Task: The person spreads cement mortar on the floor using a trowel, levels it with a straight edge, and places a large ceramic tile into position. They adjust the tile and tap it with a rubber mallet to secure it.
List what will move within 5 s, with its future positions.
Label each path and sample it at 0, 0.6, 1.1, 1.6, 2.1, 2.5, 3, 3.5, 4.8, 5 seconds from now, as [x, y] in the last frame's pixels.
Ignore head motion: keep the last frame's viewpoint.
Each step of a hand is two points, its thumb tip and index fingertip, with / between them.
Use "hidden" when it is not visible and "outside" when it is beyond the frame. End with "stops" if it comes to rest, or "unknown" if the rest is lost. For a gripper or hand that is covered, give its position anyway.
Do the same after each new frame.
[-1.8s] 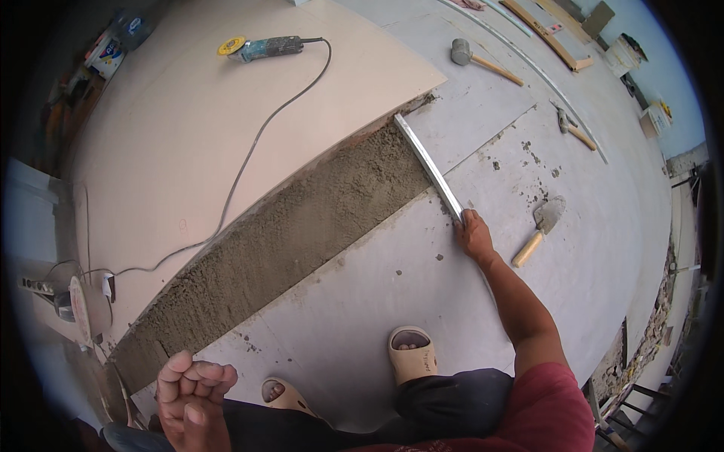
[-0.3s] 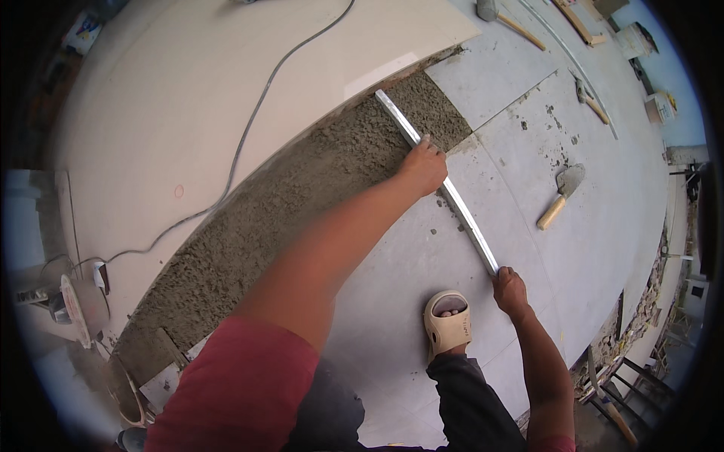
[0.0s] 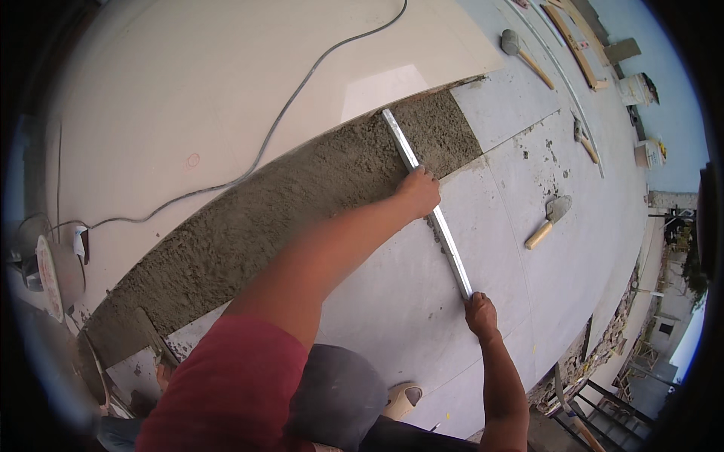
aluminium straight edge: [433, 208] [342, 272] [382, 334] stops
wooden-handled rounded trowel: [552, 218] [552, 218] [552, 218] [552, 218] [556, 219] [556, 218] [508, 225] [228, 331] [439, 194] [478, 145]
left hand: [428, 197]/[426, 194] [326, 251]/[329, 247] [350, 313]/[358, 302] [242, 354]/[228, 346] [205, 356]/[198, 366] [145, 362]/[141, 355] [203, 366]/[212, 385] [218, 365]/[224, 384] [250, 262]/[228, 239] [329, 130]/[308, 96]
right hand: [466, 306]/[473, 304] [404, 346]/[415, 341] [434, 357]/[449, 349] [526, 212]/[540, 201] [522, 213]/[535, 210] [535, 225]/[543, 221] [491, 250]/[499, 231] [269, 334]/[271, 314] [432, 215]/[438, 207] [460, 163]/[472, 157]

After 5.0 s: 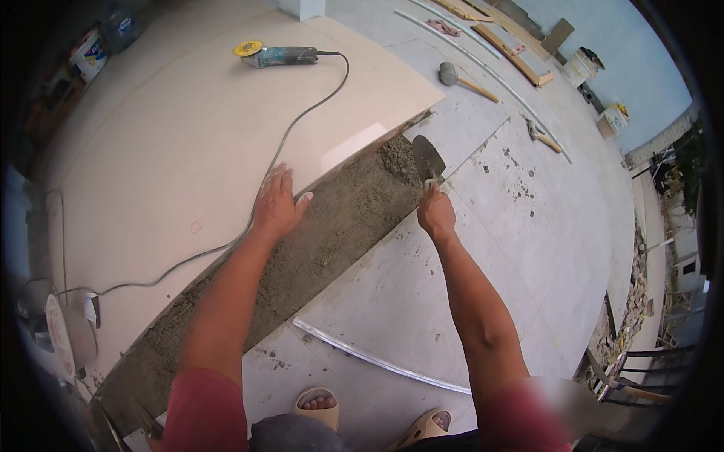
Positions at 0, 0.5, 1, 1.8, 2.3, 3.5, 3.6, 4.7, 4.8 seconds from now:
wooden-handled rounded trowel: [431, 173] [419, 165] [434, 191] [420, 218] [285, 331] [263, 298] [268, 292] [364, 210] [382, 192]
left hand: [304, 192]/[282, 166] [311, 193]/[286, 166] [310, 195]/[286, 167] [310, 190]/[285, 163] [155, 253]/[155, 271] [152, 271]/[154, 283] stops
right hand: [423, 195]/[434, 188] [427, 181]/[434, 177] [438, 211]/[442, 224] [429, 227]/[429, 239] [332, 332]/[337, 319] [303, 312]/[310, 298] [309, 298]/[318, 287] [390, 214]/[400, 203] [401, 200]/[411, 197]

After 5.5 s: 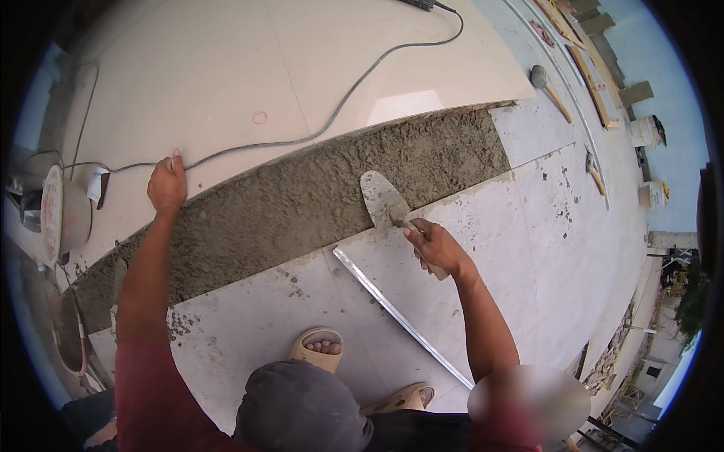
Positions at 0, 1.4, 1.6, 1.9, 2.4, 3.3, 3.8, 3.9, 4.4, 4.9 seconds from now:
wooden-handled rounded trowel: [395, 216] [246, 246] [326, 227] [435, 210] [442, 212] [452, 226] [400, 231] [440, 219] [447, 200] [428, 214]
left hand: [176, 152]/[171, 167] [188, 144]/[185, 160] [175, 151]/[173, 169] [179, 147]/[176, 165] [176, 148]/[171, 160] stops
right hand: [406, 229]/[411, 234] [251, 265]/[262, 256] [336, 254]/[346, 240] [440, 250]/[447, 232] [446, 233]/[452, 234] [461, 235]/[459, 250] [414, 252]/[422, 253] [448, 237]/[454, 241] [452, 217]/[459, 222] [437, 230]/[433, 238]

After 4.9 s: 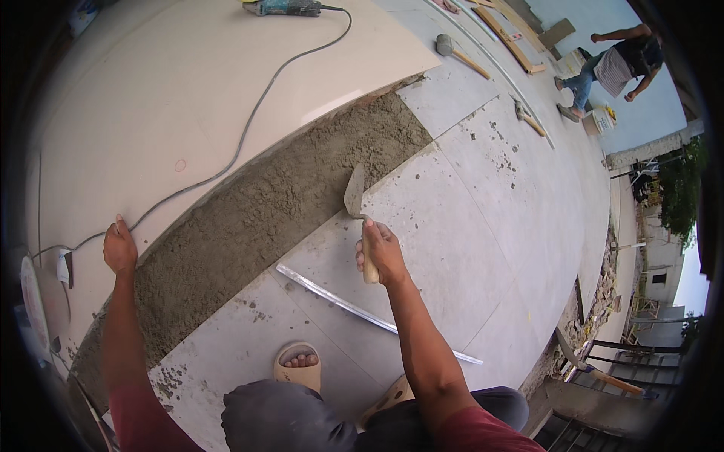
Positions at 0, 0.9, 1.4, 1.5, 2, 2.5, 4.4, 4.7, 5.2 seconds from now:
aluminium straight edge: [371, 319] [371, 319] [371, 319] [371, 319] [371, 319] [371, 319] [360, 327] [293, 340] [241, 403]
wooden-handled rounded trowel: [358, 208] [398, 178] [436, 153] [438, 151] [422, 158] [241, 286] [404, 289] [331, 278] [313, 283]
left hand: [120, 216]/[119, 229] [119, 216]/[120, 234] [122, 215]/[123, 234] [120, 216]/[122, 234] [122, 214]/[120, 227] [121, 213]/[121, 228] [362, 329]/[360, 314] [302, 334]/[287, 325] [257, 406]/[246, 405]
right hand: [370, 221]/[370, 229] [399, 178]/[396, 187] [444, 160]/[439, 166] [445, 157]/[441, 163] [429, 158]/[422, 165] [235, 294]/[228, 311] [429, 316]/[433, 309] [368, 300]/[366, 288] [346, 312]/[343, 298]

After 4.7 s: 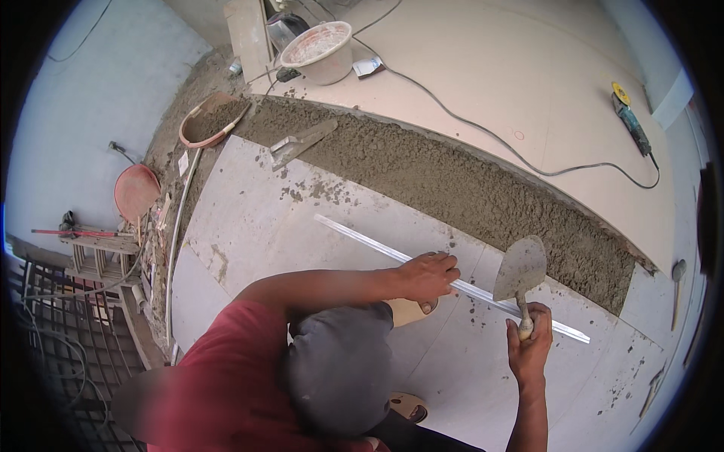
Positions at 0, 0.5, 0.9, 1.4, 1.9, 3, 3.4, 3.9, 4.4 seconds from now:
aluminium straight edge: [455, 284] [349, 266] [409, 256] [403, 243] [334, 231] [276, 204] [270, 246] [270, 263] [291, 259]
wooden-handled rounded trowel: [520, 287] [508, 277] [563, 267] [556, 284] [535, 269] [502, 266] [398, 213] [362, 168] [411, 183]
left hand: [449, 293]/[450, 278] [339, 279]/[336, 269] [403, 266]/[399, 255] [408, 245]/[399, 240] [342, 229]/[332, 229] [277, 207]/[271, 207] [271, 256]/[265, 258] [272, 266]/[267, 271] [293, 262]/[287, 267]
right hand: [513, 325]/[525, 316] [496, 314]/[508, 305] [539, 302]/[548, 304] [535, 318]/[544, 320] [521, 303]/[531, 305] [495, 301]/[506, 298] [412, 240]/[417, 225] [363, 167]/[377, 163] [416, 181]/[428, 172]

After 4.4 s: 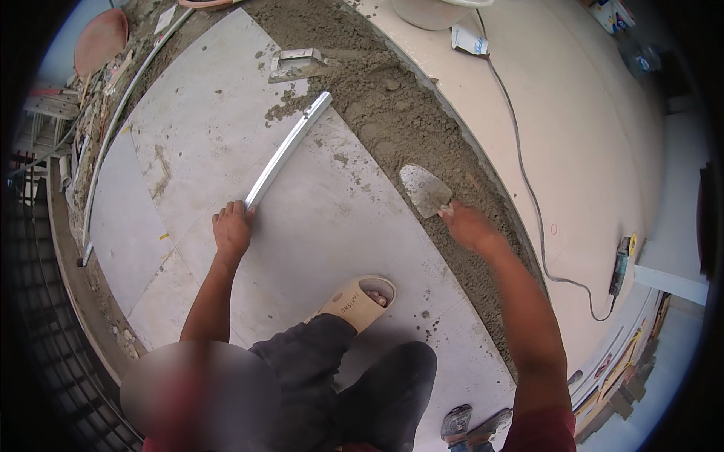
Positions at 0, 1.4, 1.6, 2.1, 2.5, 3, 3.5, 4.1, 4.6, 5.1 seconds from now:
aluminium straight edge: [250, 205] [241, 211] [245, 201] [245, 194] [238, 195] [233, 203] [228, 216] [220, 198] [229, 194] [259, 167]
wooden-handled rounded trowel: [434, 201] [407, 116] [432, 138] [469, 202] [474, 295] [407, 87] [371, 109] [308, 115] [360, 98] [377, 148]
left hand: [250, 210]/[240, 212] [244, 217]/[235, 218] [244, 211]/[234, 213] [242, 208]/[232, 210] [236, 210]/[227, 212] [233, 221]/[226, 223] [230, 229]/[222, 229] [218, 217]/[211, 220] [225, 213]/[218, 214] [252, 188]/[244, 187]
right hand: [445, 208]/[456, 199] [420, 130]/[429, 129] [445, 158]/[455, 156] [479, 227]/[491, 218] [458, 319]/[462, 317] [418, 139]/[420, 113] [381, 151]/[385, 130] [330, 128]/[324, 137] [366, 124]/[371, 122] [387, 169]/[394, 168]

